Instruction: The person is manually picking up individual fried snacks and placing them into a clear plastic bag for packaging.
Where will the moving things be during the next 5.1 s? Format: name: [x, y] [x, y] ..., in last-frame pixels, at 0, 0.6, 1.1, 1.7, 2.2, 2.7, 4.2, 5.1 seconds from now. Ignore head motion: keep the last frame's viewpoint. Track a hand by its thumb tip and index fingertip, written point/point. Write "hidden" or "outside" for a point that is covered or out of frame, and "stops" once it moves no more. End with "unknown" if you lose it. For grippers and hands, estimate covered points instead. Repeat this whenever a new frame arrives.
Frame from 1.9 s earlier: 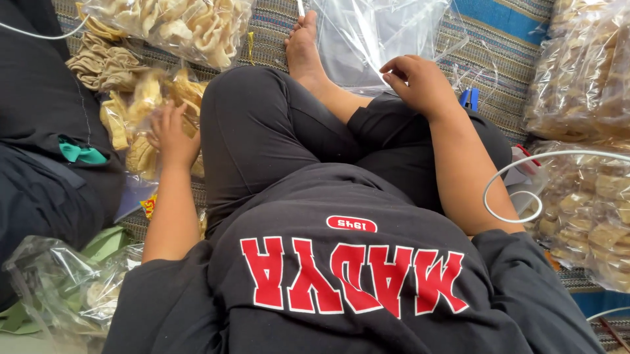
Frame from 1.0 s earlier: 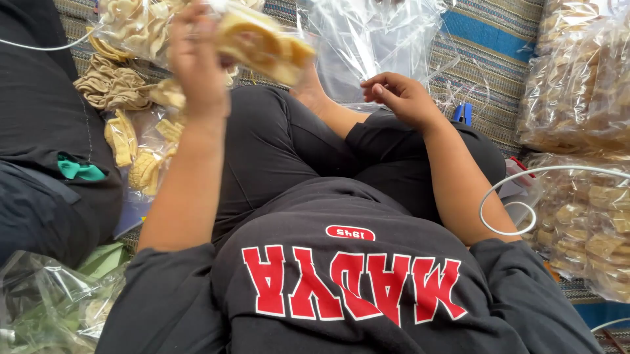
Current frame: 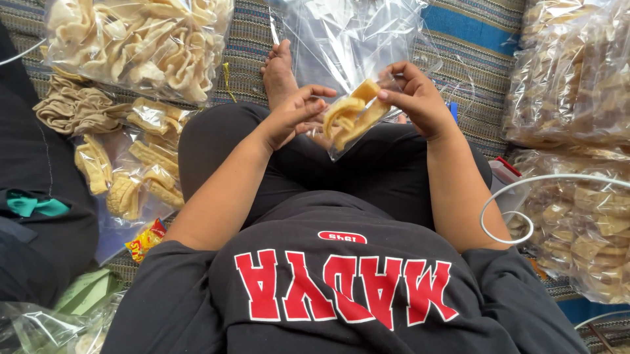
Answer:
small clear packet of fried snacks: [354, 116] [339, 116] [335, 116] [314, 75] [340, 56] [344, 51] [331, 54] [437, 67]
left hand: [322, 108]/[333, 93] [340, 128]/[343, 104] [337, 119]/[341, 101] [316, 78]/[314, 69] [326, 107]/[324, 70] [325, 110]/[323, 59] [325, 115]/[305, 43] [361, 69]/[359, 57]
right hand: [381, 98]/[382, 75] [376, 83]/[380, 80] [371, 82]/[372, 83] [352, 112]/[354, 110] [366, 97]/[366, 87] [371, 97]/[375, 90] [360, 105]/[364, 75] [472, 85]/[479, 56]

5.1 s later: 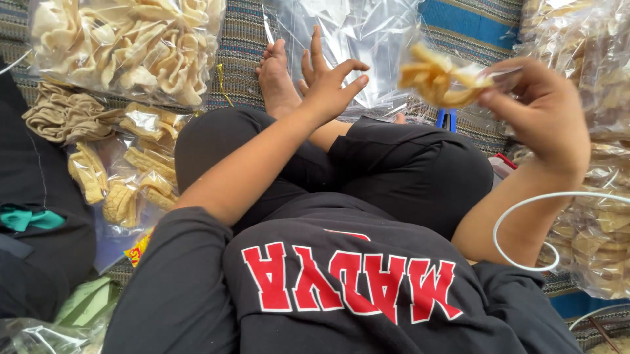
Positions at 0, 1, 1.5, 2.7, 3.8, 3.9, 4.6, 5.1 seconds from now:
small clear packet of fried snacks: [443, 81] outside outside outside outside outside hidden hidden
small clear packet of fried snacks: [150, 122] [150, 122] [150, 122] [150, 122] [150, 122] [150, 122] [191, 131] [175, 127]
large clear plastic bag: [349, 51] outside outside outside [354, 34] [356, 37] [375, 62] [375, 62]
left hand: [364, 81]/[362, 69] [353, 97]/[380, 58] [361, 100]/[386, 71] [354, 92]/[382, 52] [358, 89]/[378, 62] [352, 97]/[377, 67] [209, 174]/[206, 172] [189, 139]/[169, 137]
right hand: [479, 99]/[486, 71] outside outside outside [370, 63]/[373, 23] [374, 87]/[371, 59] [396, 130]/[389, 119] [395, 139]/[388, 128]

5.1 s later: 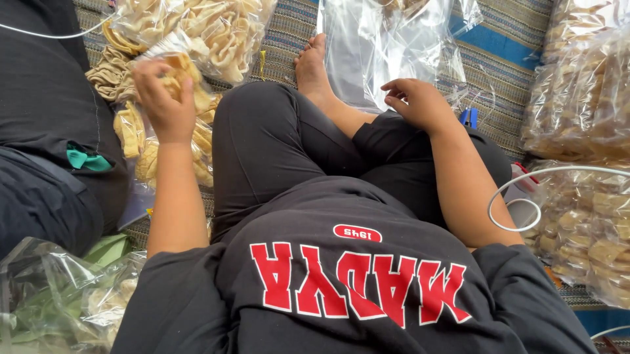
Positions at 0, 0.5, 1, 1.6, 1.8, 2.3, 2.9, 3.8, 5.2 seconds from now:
small clear packet of fried snacks: [179, 77] [348, 49] [342, 60] [334, 59] [332, 55] [362, 62] [360, 61] [336, 43] outside
large clear plastic bag: [382, 49] [382, 49] [382, 49] [382, 49] [382, 49] [382, 49] [382, 49] [382, 49] outside
left hand: [189, 82]/[169, 72] [341, 45]/[335, 28] [336, 45]/[332, 18] [325, 28]/[326, 15] [318, 24]/[321, 10] [296, 11]/[319, 12] [320, 26]/[319, 28] [325, 39]/[325, 33] [369, 54]/[399, 31]
right hand: [389, 102]/[383, 91] [372, 83]/[364, 63] [365, 87]/[362, 69] [370, 76]/[362, 67] [377, 64]/[375, 67] [406, 54]/[407, 55] [405, 43]/[406, 47] [361, 67]/[377, 49] outside

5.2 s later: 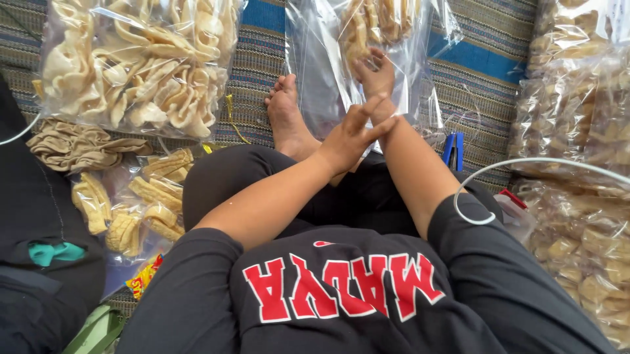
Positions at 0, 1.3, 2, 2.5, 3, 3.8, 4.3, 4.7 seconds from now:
small clear packet of fried snacks: [358, 34] [382, 124] stops
small clear packet of fried snacks: [169, 164] [169, 164] [169, 164] [193, 202] [285, 155] [336, 183] [335, 191] [354, 197]
large clear plastic bag: [356, 67] [355, 82] [383, 198] stops
left hand: [364, 131]/[394, 117] [355, 130]/[369, 111] [199, 197]/[192, 172] [176, 200]/[178, 183] [266, 166]/[259, 147] [341, 173]/[338, 140] [339, 169]/[340, 149] [281, 161]/[331, 140]
right hand: [358, 60]/[372, 49] [375, 96]/[381, 61] [356, 205]/[347, 190] [355, 205]/[350, 190] [360, 187]/[350, 174] [352, 197]/[345, 178] [353, 205]/[343, 178] [377, 184]/[368, 175]

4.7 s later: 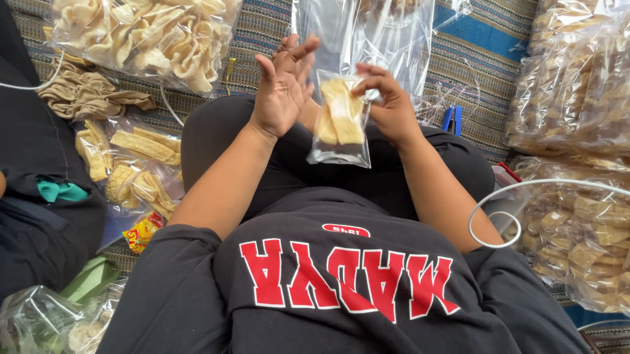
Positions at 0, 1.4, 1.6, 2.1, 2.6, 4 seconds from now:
small clear packet of fried snacks: [341, 116] [424, 48] [438, 91] [368, 35] outside outside
large clear plastic bag: [364, 51] [364, 51] [364, 51] [343, 26] outside outside
left hand: [264, 60]/[319, 50] [348, 100]/[349, 82] [370, 113]/[371, 87] [359, 79]/[383, 57] [365, 99]/[393, 78] [336, 104]/[339, 94]
right hand: [366, 112]/[357, 97] [429, 88]/[447, 52] [461, 117]/[471, 92] [372, 73]/[390, 66] [338, 16]/[349, 3] [349, 9]/outside

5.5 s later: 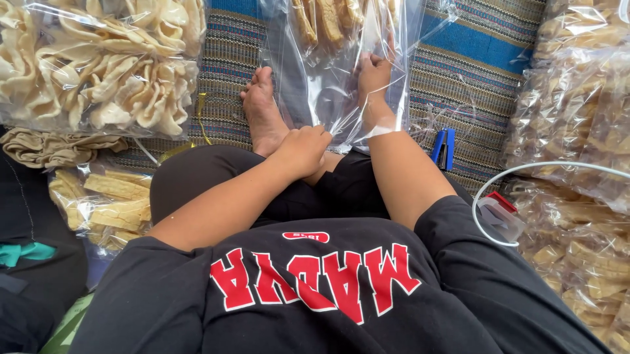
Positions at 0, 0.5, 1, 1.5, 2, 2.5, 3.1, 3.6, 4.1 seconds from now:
small clear packet of fried snacks: [120, 213] [120, 213] [120, 213] [120, 213] [120, 213] [143, 225] [249, 210] [292, 218] [300, 206]
large clear plastic bag: [343, 69] [343, 71] [344, 71] [348, 100] [343, 139] stops
left hand: [317, 151]/[321, 143] [323, 150]/[322, 142] [319, 147]/[321, 137] [262, 145]/[255, 132] [184, 204]/[166, 183] [158, 200]/[128, 211] [247, 142]/[245, 117] [306, 169]/[304, 138] [259, 144]/[281, 120]
right hand: [364, 56]/[391, 39] [352, 55]/[364, 36] [336, 69]/[328, 56] [347, 93]/[352, 63] [393, 147]/[396, 114] [342, 176]/[338, 167] [338, 166]/[331, 148] [330, 191]/[327, 159] [338, 181]/[336, 159]

